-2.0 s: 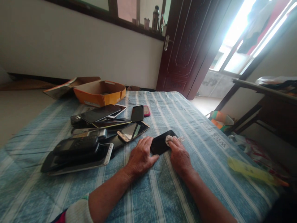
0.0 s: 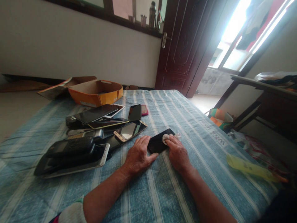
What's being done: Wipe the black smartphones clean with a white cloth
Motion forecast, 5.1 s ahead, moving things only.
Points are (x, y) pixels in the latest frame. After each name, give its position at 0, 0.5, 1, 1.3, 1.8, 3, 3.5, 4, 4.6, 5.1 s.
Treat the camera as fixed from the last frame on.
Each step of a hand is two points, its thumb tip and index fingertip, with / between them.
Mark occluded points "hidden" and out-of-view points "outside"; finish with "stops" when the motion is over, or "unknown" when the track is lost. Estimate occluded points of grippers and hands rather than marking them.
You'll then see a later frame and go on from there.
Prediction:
black smartphone: (160, 141) (160, 142) (162, 140) (166, 141) (167, 143) (164, 148) (165, 146) stops
small white cloth: (166, 138) (171, 136) (166, 135) (161, 135) (176, 130) (172, 133) (158, 144) (173, 131) (180, 137) (180, 141)
left hand: (155, 153)/(151, 138) (155, 152)/(152, 139) (155, 150)/(155, 134) (157, 150)/(162, 138) (157, 154)/(165, 145) (160, 153)/(161, 152) (157, 151)/(156, 158) (156, 150)/(157, 153) (154, 151)/(155, 154) (155, 153)/(155, 156)
right hand: (171, 147)/(162, 141) (174, 142)/(167, 137) (170, 143)/(162, 137) (167, 146)/(158, 138) (179, 138)/(171, 132) (175, 141)/(167, 137) (162, 153)/(153, 149) (177, 138)/(169, 134) (181, 133)/(178, 128) (180, 135)/(177, 129)

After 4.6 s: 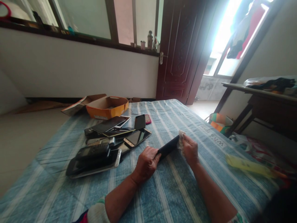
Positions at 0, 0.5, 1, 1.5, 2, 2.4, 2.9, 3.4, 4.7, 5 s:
black smartphone: (168, 147) (169, 147) (167, 148) (169, 147) (167, 143) (162, 141) (161, 142) (158, 140) stops
small white cloth: (181, 140) (182, 144) (180, 141) (181, 142) (181, 132) (172, 125) (166, 126) (157, 128) (160, 122) (154, 125)
left hand: (159, 153)/(160, 156) (160, 154)/(160, 157) (159, 155)/(161, 159) (159, 155)/(160, 159) (158, 152)/(159, 155) (155, 152)/(155, 156) (155, 153)/(152, 155) (155, 147)/(154, 144) (156, 131)/(156, 133) (155, 130)/(153, 138)
right hand: (181, 136)/(179, 133) (181, 138)/(178, 133) (180, 137)/(177, 132) (182, 137)/(178, 133) (182, 129)/(179, 126) (173, 124)/(168, 122) (168, 128)/(162, 125) (161, 131)/(155, 130) (163, 127)/(156, 130) (157, 130)/(150, 129)

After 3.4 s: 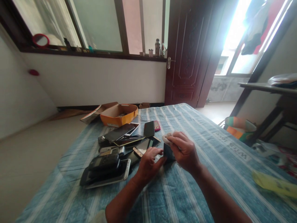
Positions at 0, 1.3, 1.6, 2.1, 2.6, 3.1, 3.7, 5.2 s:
small white cloth: (167, 138) (170, 132) (164, 134) (170, 131) (173, 130) (174, 130) (175, 139) (174, 130)
left hand: (165, 157)/(165, 154) (166, 141)/(166, 143) (166, 140)/(163, 148) (166, 141)/(165, 145) (166, 141)/(166, 144) (165, 141)/(166, 143) (164, 141)/(165, 143) (166, 142)/(167, 144)
right hand: (172, 142)/(165, 141) (174, 137)/(167, 140) (167, 141)/(160, 139) (171, 138)/(164, 136) (174, 136)/(166, 134) (176, 135)/(168, 132) (179, 136)/(171, 131) (175, 136)/(168, 133)

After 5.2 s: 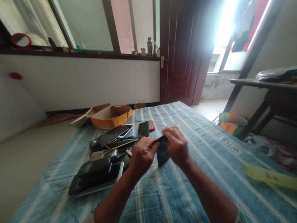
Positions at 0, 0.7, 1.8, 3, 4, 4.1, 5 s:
black smartphone: (162, 151) (162, 152) (163, 148) (170, 155) (166, 156) (166, 158) (170, 156)
small white cloth: (166, 129) (164, 131) (170, 147) (163, 149) (173, 144) (169, 146) (163, 150)
left hand: (159, 142)/(160, 145) (159, 143)/(160, 146) (157, 142)/(158, 144) (158, 161)/(159, 158) (157, 157)/(159, 156) (158, 157)/(159, 157) (159, 159)/(160, 161)
right hand: (168, 136)/(161, 133) (165, 138)/(158, 135) (169, 139)/(163, 136) (166, 154)/(160, 154) (173, 147)/(168, 148) (169, 150)/(164, 151) (163, 157)/(158, 155)

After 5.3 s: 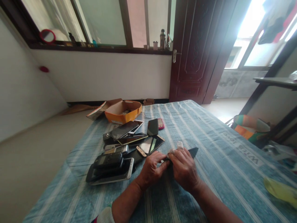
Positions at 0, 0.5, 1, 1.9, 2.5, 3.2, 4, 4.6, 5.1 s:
black smartphone: (180, 158) (176, 159) (175, 158) (168, 148) (166, 149) (168, 148) (168, 148) (169, 147) (171, 150)
small white cloth: (173, 151) (183, 146) (186, 143) (176, 138) (171, 139) (177, 136) (177, 135) (182, 135) (183, 137)
left hand: (169, 161)/(170, 163) (167, 158)/(168, 163) (166, 157)/(166, 163) (160, 149)/(161, 151) (160, 148)/(161, 151) (160, 148)/(162, 150) (160, 148)/(162, 151) (160, 148)/(161, 151) (162, 150)/(164, 154)
right hand: (173, 159)/(166, 157) (185, 152)/(177, 150) (189, 147)/(182, 145) (179, 142)/(172, 142) (172, 144)/(166, 142) (179, 141)/(172, 137) (179, 140)/(172, 138) (183, 136)/(179, 132) (185, 137)/(180, 134)

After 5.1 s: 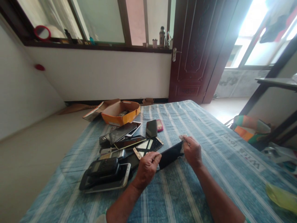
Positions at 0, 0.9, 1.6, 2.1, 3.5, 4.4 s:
black smartphone: (170, 155) (171, 161) (172, 164) (172, 165) (173, 163) (172, 165)
small white cloth: (183, 140) (179, 142) (170, 149) (166, 154) (169, 156) (175, 152)
left hand: (160, 155)/(162, 159) (158, 156)/(157, 166) (158, 161)/(157, 166) (157, 163)/(158, 168) stops
right hand: (184, 140)/(179, 137) (182, 147)/(175, 143) (173, 154)/(167, 155) (171, 160)/(163, 159) (172, 164)/(165, 154) (177, 158)/(173, 151)

